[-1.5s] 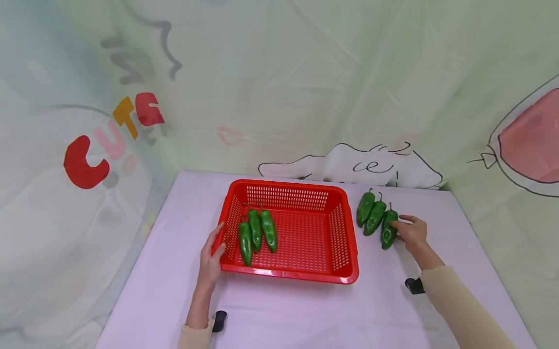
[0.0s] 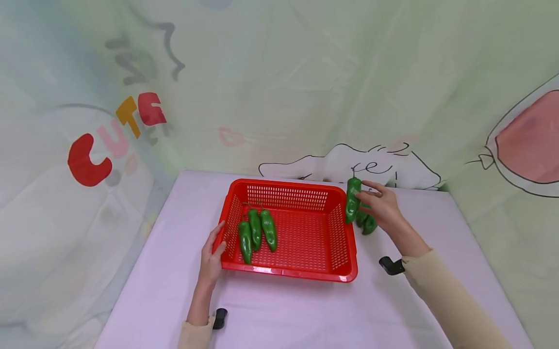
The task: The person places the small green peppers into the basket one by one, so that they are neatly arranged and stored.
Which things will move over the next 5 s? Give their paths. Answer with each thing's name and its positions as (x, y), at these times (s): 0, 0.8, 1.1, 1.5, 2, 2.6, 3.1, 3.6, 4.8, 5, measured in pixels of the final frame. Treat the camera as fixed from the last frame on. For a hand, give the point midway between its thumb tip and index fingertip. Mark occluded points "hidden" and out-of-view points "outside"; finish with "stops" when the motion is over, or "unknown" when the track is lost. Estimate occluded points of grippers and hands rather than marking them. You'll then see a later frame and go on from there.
small green pepper: (352, 200) (296, 205) (287, 211) (285, 224) (279, 230) (282, 234) stops
right hand: (371, 186) (312, 192) (303, 197) (298, 210) (293, 216) (295, 220) (320, 194) (383, 193) (393, 210) (392, 210)

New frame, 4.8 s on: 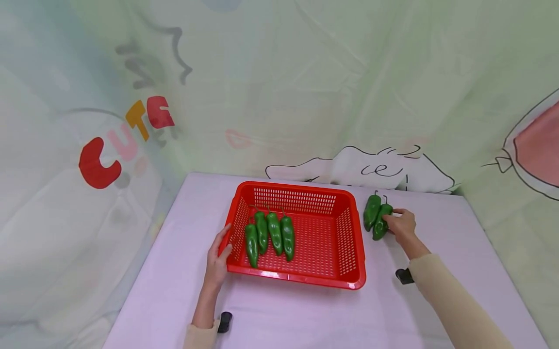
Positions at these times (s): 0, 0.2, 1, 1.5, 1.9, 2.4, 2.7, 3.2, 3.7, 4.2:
small green pepper: (382, 222) (381, 222) (386, 224) (381, 214) (364, 205) (320, 206) (305, 215) (299, 226) (301, 234) (300, 234)
right hand: (403, 214) (402, 214) (407, 212) (402, 203) (382, 193) (338, 192) (320, 200) (312, 212) (314, 219) (316, 219)

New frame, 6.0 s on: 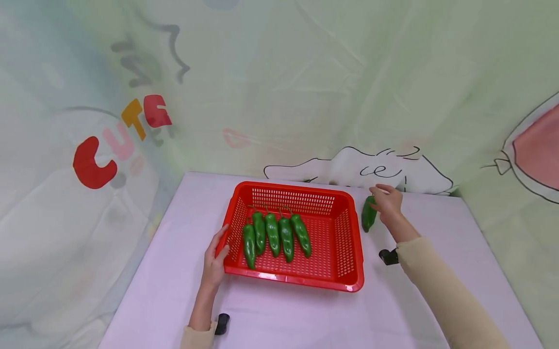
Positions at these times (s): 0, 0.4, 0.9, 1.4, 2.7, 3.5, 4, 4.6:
small green pepper: (368, 213) (368, 213) (368, 212) (378, 219) (322, 215) (306, 227) (306, 229) (308, 231)
right hand: (386, 186) (384, 198) (384, 203) (397, 208) (340, 194) (320, 209) (323, 215) (325, 217)

